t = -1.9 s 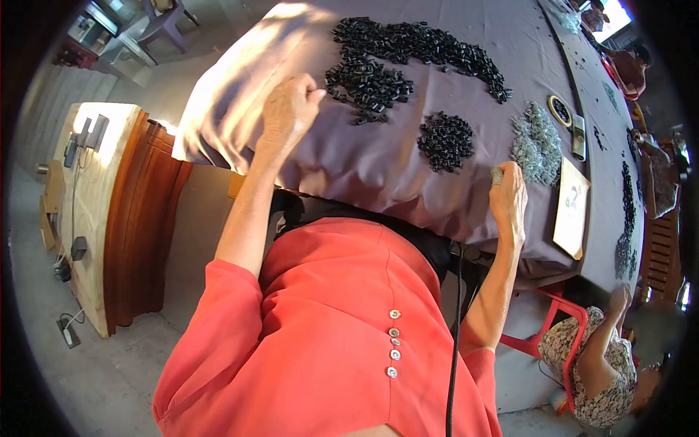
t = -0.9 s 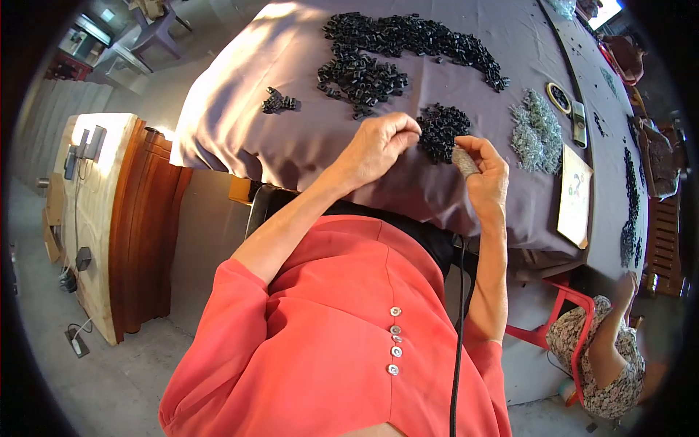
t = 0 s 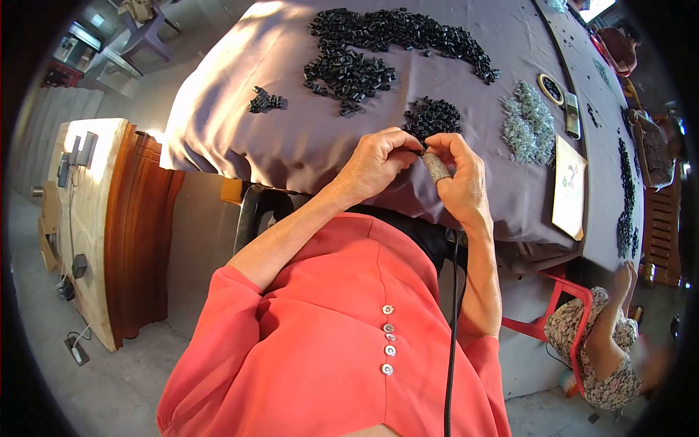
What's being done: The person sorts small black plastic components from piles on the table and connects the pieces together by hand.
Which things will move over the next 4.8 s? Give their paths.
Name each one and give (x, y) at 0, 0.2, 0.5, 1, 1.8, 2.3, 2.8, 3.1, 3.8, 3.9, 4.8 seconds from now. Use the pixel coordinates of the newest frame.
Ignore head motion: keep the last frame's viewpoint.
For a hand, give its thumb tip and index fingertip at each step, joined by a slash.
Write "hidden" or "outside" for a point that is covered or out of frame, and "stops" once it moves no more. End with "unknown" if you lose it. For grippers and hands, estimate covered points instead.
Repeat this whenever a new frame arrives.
small black plastic socket: (421, 151) (420, 153) (418, 155) (416, 147) (413, 145) (399, 137) (388, 131) (390, 134) (393, 135) (395, 135) (403, 147)
left hand: (410, 158)/(418, 149) (410, 160)/(418, 152) (411, 161)/(419, 154) (413, 144)/(414, 143) (409, 140)/(411, 141) (391, 129)/(393, 131) (383, 121)/(386, 125) (386, 123)/(388, 127) (389, 127)/(393, 127) (389, 129)/(394, 128) (399, 134)/(398, 138)
right hand: (436, 165)/(432, 142) (436, 167)/(431, 145) (435, 169)/(428, 147) (434, 160)/(434, 142) (419, 163)/(421, 143) (431, 148)/(438, 137) (434, 158)/(435, 150) (436, 158)/(435, 149) (438, 164)/(432, 152) (439, 164)/(434, 152) (428, 152)/(424, 141)

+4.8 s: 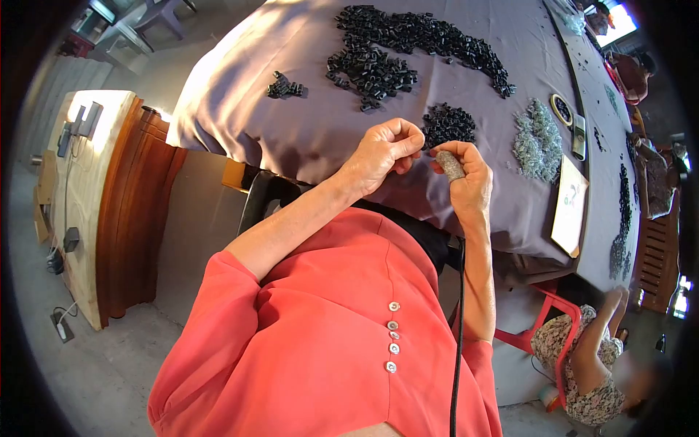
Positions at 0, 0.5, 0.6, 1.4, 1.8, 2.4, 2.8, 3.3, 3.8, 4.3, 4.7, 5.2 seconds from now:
small black plastic socket: (423, 150) (426, 151) (427, 151) (437, 165) (435, 160) (433, 159) (433, 157) (433, 157) (440, 167) (441, 172) (439, 167) (437, 150)
left hand: (421, 136)/(418, 140) (423, 143)/(423, 144) (425, 144)/(424, 145) (431, 162)/(432, 163) (428, 157)/(430, 159) (428, 156)/(429, 160) (429, 152)/(432, 153) (429, 153)/(431, 155) (437, 165)/(437, 164) (433, 173)/(436, 173) (439, 169)/(445, 165) (435, 142)/(439, 145)
right hand: (445, 157)/(442, 147) (445, 154)/(443, 149) (444, 153)/(442, 150) (442, 168)/(446, 168) (441, 160)/(444, 161) (439, 163)/(443, 163) (443, 157)/(445, 158) (438, 159)/(442, 160) (438, 172)/(448, 173) (429, 181)/(451, 184) (432, 181)/(450, 170) (426, 171)/(439, 153)

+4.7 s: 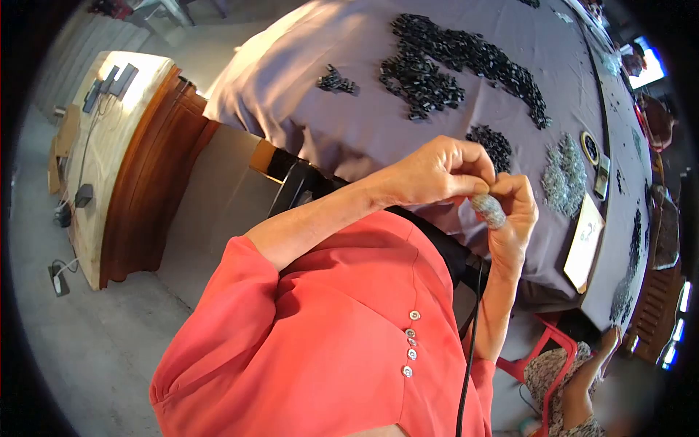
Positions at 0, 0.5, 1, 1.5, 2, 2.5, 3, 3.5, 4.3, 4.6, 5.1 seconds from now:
small black plastic socket: (490, 188) (480, 170) hidden hidden hidden (362, 97) stops
small black plastic socket: hidden hidden hidden hidden hidden (431, 113) (478, 168) (481, 167) (478, 167) (479, 165) (480, 174)
left hand: (483, 189)/(489, 186) (482, 162)/(483, 166) (456, 160)/(456, 153) (368, 94)/(364, 92) (418, 113)/(413, 110) (431, 119)/(430, 110) (481, 162)/(486, 164) (479, 168)/(485, 161) (473, 156)/(475, 152) (474, 160)/(473, 157) (476, 172)/(475, 171)
right hand: (475, 199)/(492, 192) (467, 188)/(481, 173) (496, 186)/(504, 175) (540, 202)/(541, 192) (541, 197)/(545, 187) (526, 185)/(529, 174) (488, 182)/(485, 169) (495, 183)/(498, 167) (488, 186)/(494, 170) (485, 183)/(490, 171) (478, 183)/(489, 171)

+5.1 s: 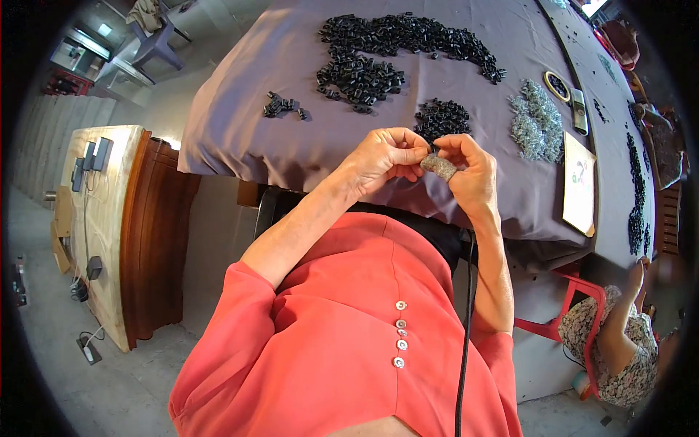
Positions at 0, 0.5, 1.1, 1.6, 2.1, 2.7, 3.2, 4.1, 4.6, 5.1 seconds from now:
small black plastic socket: (430, 149) (419, 143) (422, 144) (420, 144) (424, 141) (427, 145) (435, 156) (451, 194) (450, 167) (444, 162)
small black plastic cap: hidden hidden hidden hidden (427, 142) (430, 143) (437, 155) (453, 194) (452, 189) (451, 183)
left hand: (424, 148)/(425, 147) (412, 134)/(414, 136) (414, 136)/(416, 138) (414, 137)/(416, 137) (417, 135)/(417, 137) (423, 142)/(424, 142) (430, 157)/(430, 156) (442, 193)/(444, 189) (443, 171)/(444, 167) (443, 161)/(443, 156)
right hand: (433, 158)/(440, 142) (460, 155)/(458, 145) (440, 159)/(436, 150) (445, 155)/(444, 146) (437, 155)/(430, 141) (433, 150)/(432, 145) (437, 161)/(442, 158) (443, 210)/(464, 198) (446, 179)/(464, 177) (450, 166)/(457, 164)

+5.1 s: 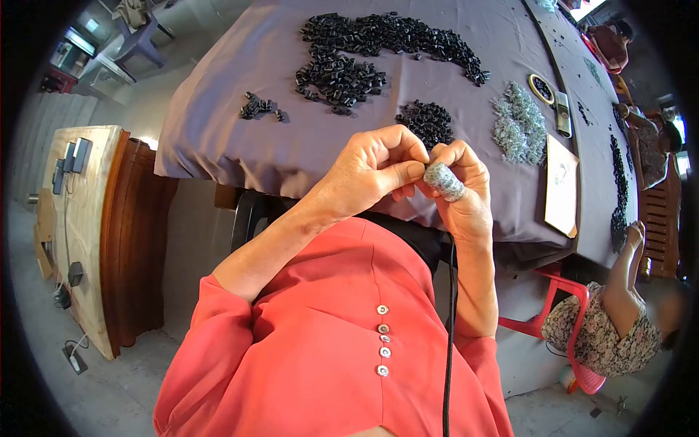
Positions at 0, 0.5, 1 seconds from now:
small black plastic socket: (426, 167) (429, 184) (431, 199)
left hand: (425, 167)/(425, 162) (424, 184)/(424, 179) (415, 197)/(423, 199)
right hand: (432, 172)/(440, 169) (421, 201)/(440, 188) (412, 215)/(440, 203)

